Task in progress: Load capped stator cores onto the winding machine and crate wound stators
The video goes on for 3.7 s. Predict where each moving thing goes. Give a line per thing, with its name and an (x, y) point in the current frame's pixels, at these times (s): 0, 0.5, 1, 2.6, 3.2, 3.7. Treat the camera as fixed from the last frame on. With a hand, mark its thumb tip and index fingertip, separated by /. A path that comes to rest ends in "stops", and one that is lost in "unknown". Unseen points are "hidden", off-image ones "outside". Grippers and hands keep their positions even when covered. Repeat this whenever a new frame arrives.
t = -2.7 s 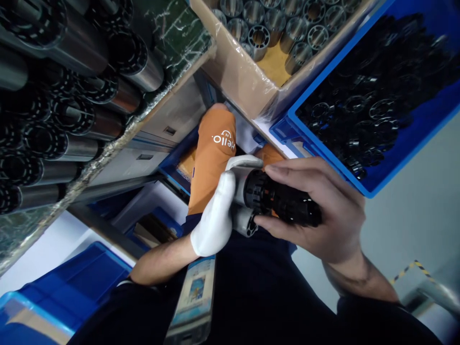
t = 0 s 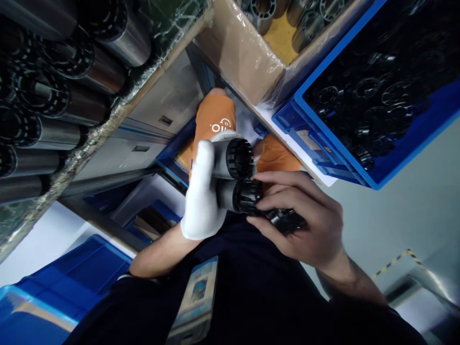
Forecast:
pair of steel stator cores: (234, 176) (243, 176) (237, 169) (238, 187) (238, 177) (224, 163)
bunch of black plastic end caps: (280, 215) (281, 212) (284, 197) (278, 188) (287, 181) (295, 174)
left hand: (188, 133)/(240, 142) (225, 134)/(254, 145) (205, 136)/(239, 138) (224, 167)/(242, 161) (248, 169)/(252, 152) (197, 123)/(237, 138)
right hand: (255, 216)/(262, 207) (252, 209)/(249, 198) (243, 206)/(271, 173) (246, 205)/(257, 163) unknown

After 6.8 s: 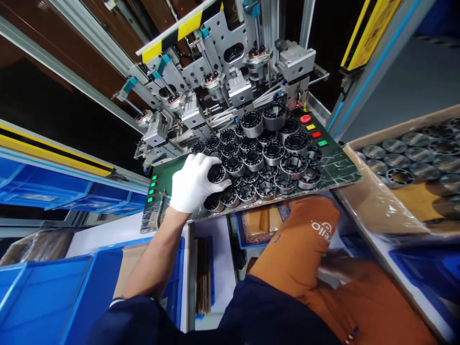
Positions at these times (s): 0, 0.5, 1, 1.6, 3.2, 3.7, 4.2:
pair of steel stator cores: hidden hidden hidden (401, 172) (398, 319) (399, 325) (389, 328)
left hand: (225, 180)/(218, 164) (223, 178)/(203, 157) (327, 234)/(340, 222) (380, 181)/(394, 176) outside/(423, 294) (398, 298)/(417, 300) (387, 313)/(410, 307)

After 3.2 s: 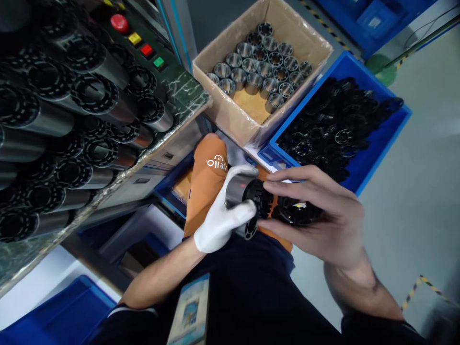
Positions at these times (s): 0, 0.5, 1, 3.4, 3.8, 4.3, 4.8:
pair of steel stator cores: (243, 201) (238, 208) (240, 211) (229, 191) (228, 192) (234, 200) (238, 207)
bunch of black plastic end caps: (293, 206) (281, 211) (286, 222) (267, 213) (270, 212) (268, 209) (271, 208)
left hand: (253, 205)/(255, 174) (229, 190)/(248, 181) (234, 204)/(251, 187) (208, 167)/(229, 164) (220, 182)/(212, 163) unknown
right hand: (262, 218)/(268, 187) (250, 219)/(257, 191) (259, 220)/(263, 201) (238, 219)/(251, 194) (249, 232)/(248, 200) (238, 223)/(266, 199) unknown

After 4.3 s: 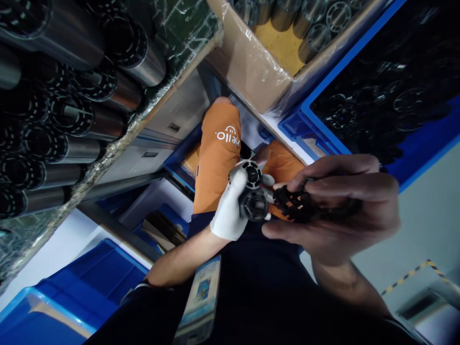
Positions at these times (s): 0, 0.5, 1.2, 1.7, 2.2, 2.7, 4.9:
pair of steel stator cores: (249, 184) (254, 192) (261, 201) (257, 199) (254, 201) (247, 177) (80, 150)
bunch of black plastic end caps: (305, 204) (308, 202) (312, 200) (311, 205) (304, 206) (300, 195) hidden

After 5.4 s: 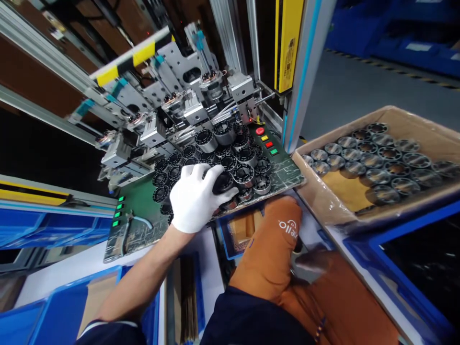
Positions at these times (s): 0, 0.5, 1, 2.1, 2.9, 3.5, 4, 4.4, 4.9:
pair of steel stator cores: hidden hidden (340, 156) (295, 266) (318, 294) (333, 310) (330, 308) (324, 304) (316, 292)
bunch of black plastic end caps: hidden hidden hidden outside outside outside outside outside (390, 343)
left hand: (232, 185)/(220, 168) (293, 199)/(295, 176) (341, 168)/(338, 161) (291, 251)/(299, 258) (311, 266)/(332, 275) (314, 273)/(344, 274) (326, 287)/(353, 284) (319, 282)/(346, 284) (341, 298)/(328, 276)

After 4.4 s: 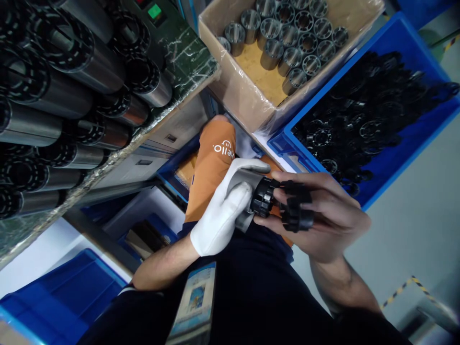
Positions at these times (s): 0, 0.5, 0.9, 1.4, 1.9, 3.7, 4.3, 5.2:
pair of steel stator cores: (247, 198) (239, 193) (238, 188) (242, 192) (239, 187) hidden (253, 198) (252, 204)
bunch of black plastic end caps: (292, 206) (295, 198) (292, 210) (277, 209) (277, 219) (362, 185) (377, 176) (305, 219)
left hand: (239, 181)/(265, 171) (259, 184)/(251, 173) (274, 203)/(252, 166) (226, 157)/(256, 162) (217, 151)/(247, 153) unknown
right hand: (255, 214)/(273, 204) (273, 228)/(276, 201) (265, 218)/(284, 200) (260, 214)/(260, 210) (254, 216)/(257, 194) (327, 170)/(327, 168) (339, 171)/(362, 172) (271, 213)/(270, 191)

